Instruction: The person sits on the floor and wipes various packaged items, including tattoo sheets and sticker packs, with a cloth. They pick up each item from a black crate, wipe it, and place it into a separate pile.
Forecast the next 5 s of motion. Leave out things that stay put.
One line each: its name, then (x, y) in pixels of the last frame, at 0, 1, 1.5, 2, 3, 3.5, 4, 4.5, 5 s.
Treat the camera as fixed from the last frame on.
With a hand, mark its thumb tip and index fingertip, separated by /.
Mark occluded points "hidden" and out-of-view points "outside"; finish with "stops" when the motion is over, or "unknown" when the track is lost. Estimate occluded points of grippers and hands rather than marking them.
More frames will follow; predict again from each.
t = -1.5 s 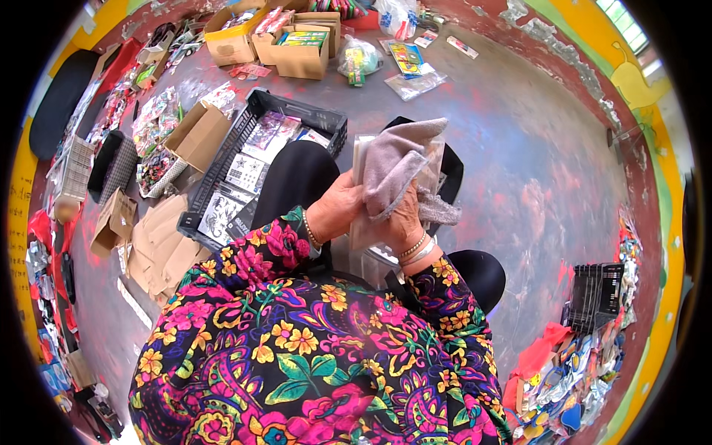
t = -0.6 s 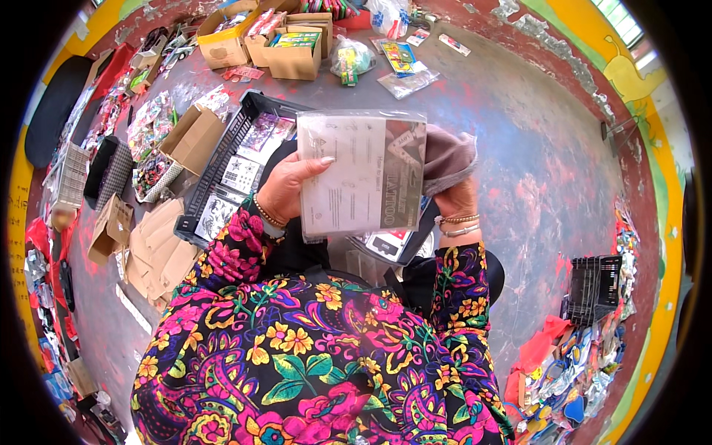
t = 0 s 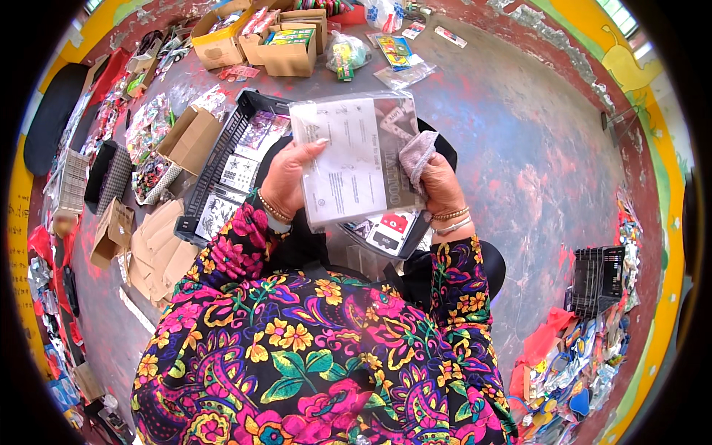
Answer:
mauve wiping cloth: (417, 158) (424, 152) (384, 175) (382, 177) (390, 166) (428, 144) (447, 152) (431, 159) (414, 174)
clear pack of red wound tattoo sheets: (356, 158) (357, 127) (357, 115) (354, 117) (382, 140) (380, 176) (362, 160) (372, 170) (370, 136)
left hand: (321, 142)/(337, 130) (329, 126)/(342, 108) (334, 116)/(344, 100) (330, 115)/(343, 103) (356, 137)/(379, 133) (365, 156)/(385, 160) (318, 133)/(339, 134) (339, 133)/(355, 131) (342, 121)/(361, 109)
right hand: (409, 157)/(404, 149) (423, 139)/(418, 133) (375, 163)/(377, 157) (372, 165)/(371, 158) (360, 183)/(355, 164) (407, 144)/(420, 117) (443, 152)/(432, 142) (423, 152)/(418, 145) (390, 161)/(400, 136)

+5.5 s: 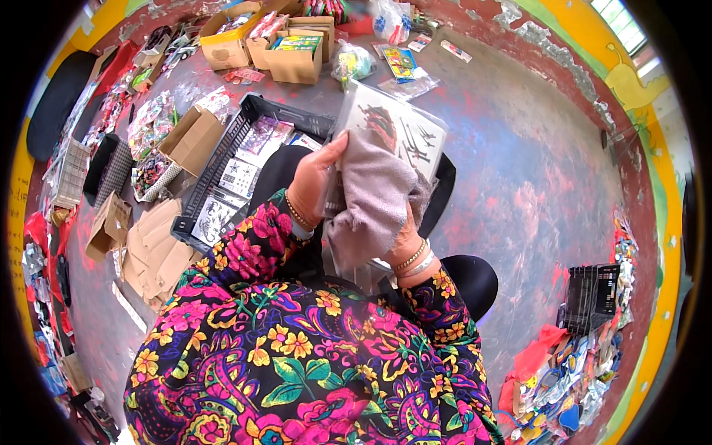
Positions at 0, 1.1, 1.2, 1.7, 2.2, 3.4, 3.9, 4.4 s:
mauve wiping cloth: (373, 195) (427, 197) (416, 211) hidden hidden (355, 140) (362, 138) (379, 139)
clear pack of red wound tattoo sheets: (387, 154) (347, 142) (345, 143) (395, 172) (364, 121) (402, 204) (384, 206) (380, 205)
left hand: (346, 134)/(376, 131) (292, 121)/(317, 114) (289, 123)/(316, 114) (333, 137)/(364, 136) (310, 100)/(341, 94) (294, 85)/(338, 79) (275, 90)/(332, 81) (295, 90)/(351, 86)
right hand: (354, 211)/(352, 177) (409, 198)/(406, 195) (407, 208)/(409, 204) (408, 232)/(411, 182) (441, 169)/(433, 163) (420, 208)/(419, 202) (402, 209)/(403, 206) (399, 211)/(412, 211)

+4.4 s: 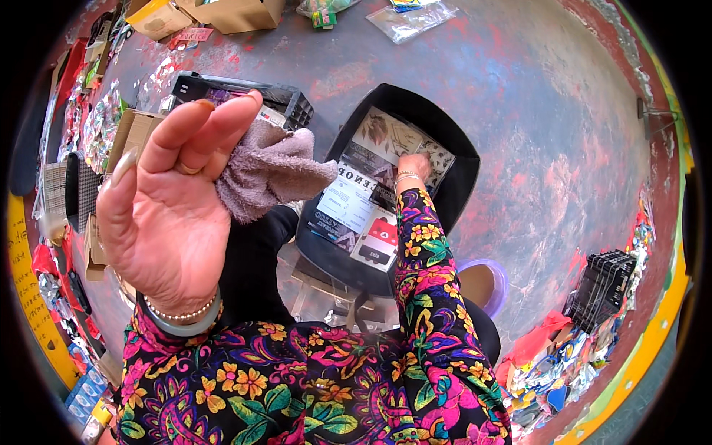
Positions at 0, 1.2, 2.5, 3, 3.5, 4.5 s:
mauve wiping cloth: (273, 169) (329, 117) (476, 201) (465, 215) (468, 211) (461, 191)
black-backed floral tattoo sheet packets: hidden hidden (252, 196) (260, 191) (267, 175) (402, 94)
left hand: (106, 179)/(194, 96) (225, 66)/(306, 42) (238, 213)/(231, 221) (245, 212)/(242, 219) (253, 186)/(257, 186) (334, 91)/(359, 91)
right hand: (404, 155)/(419, 154) (376, 108)/(367, 69) (517, 185)/(499, 175) (502, 198)/(487, 186) (505, 191)/(488, 179) (473, 144)/(472, 140)

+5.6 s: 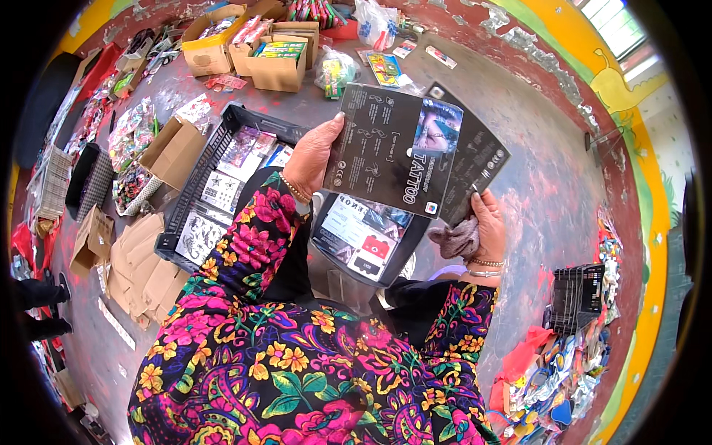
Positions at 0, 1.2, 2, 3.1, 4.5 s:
mauve wiping cloth: (456, 238) (444, 243) (427, 175) (437, 172) (410, 166)
black-backed floral tattoo sheet packets: (398, 150) (399, 171) (404, 177) (404, 187) (402, 192)
left hand: (338, 116)/(356, 122) (372, 145)/(384, 153) (391, 184)/(404, 172) (390, 203)/(405, 186) (401, 186)/(414, 182)
right hand: (477, 194)/(470, 183) (445, 201)/(438, 189) (461, 175)/(448, 155) (444, 163)/(448, 150) (416, 168)/(425, 149)

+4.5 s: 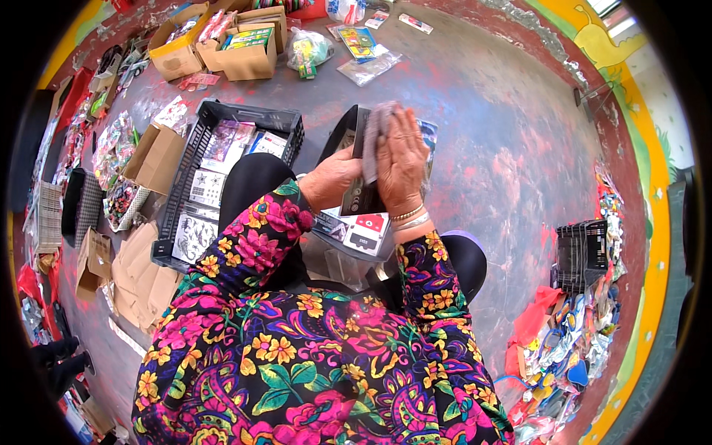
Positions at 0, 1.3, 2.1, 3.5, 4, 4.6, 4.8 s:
mauve wiping cloth: (377, 136) (349, 157) (410, 135) (405, 145) (457, 182) (433, 187) (434, 189)
black-backed floral tattoo sheet packets: (373, 165) (362, 114) (387, 162) (371, 135) (370, 127) (374, 139) (376, 141)
left hand: (371, 158)/(385, 152) (341, 122)/(361, 115) (372, 162)/(389, 149) (350, 125)/(373, 121) (338, 124)/(357, 114) (349, 130)/(363, 120) (353, 138)/(367, 125)
right hand: (384, 137)/(391, 116) (353, 171)/(355, 147) (415, 136)/(427, 115) (412, 139)/(417, 125) (472, 141)/(462, 141) (435, 154)/(435, 153) (434, 155)/(434, 155)

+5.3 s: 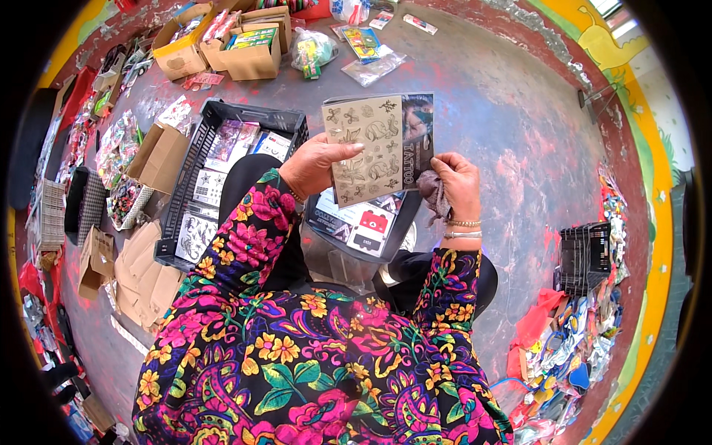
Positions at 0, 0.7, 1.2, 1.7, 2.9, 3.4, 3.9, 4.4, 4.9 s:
mauve wiping cloth: (433, 194) (434, 203) (434, 165) (388, 159) (325, 116) (332, 124) (337, 129) (345, 130) (364, 154)
black-backed floral tattoo sheet packets: (379, 147) (399, 168) (432, 112) (418, 113) (359, 207) (358, 206) (358, 204) (343, 191) hidden
left hand: (357, 144)/(372, 135) (355, 151)/(367, 142) (394, 162)/(394, 139) (366, 153)/(372, 154) (304, 114)/(316, 94) (306, 123)/(317, 101) (313, 127)/(324, 103) (342, 127)/(353, 118) (388, 159)/(387, 158)
right hand: (435, 161)/(433, 160) (430, 164)/(427, 152) (456, 140)/(449, 138) (438, 132)/(435, 140) (372, 226)/(374, 231) (375, 226)/(373, 230) (359, 221)/(362, 218) (368, 178)/(363, 175) (429, 170)/(390, 151)

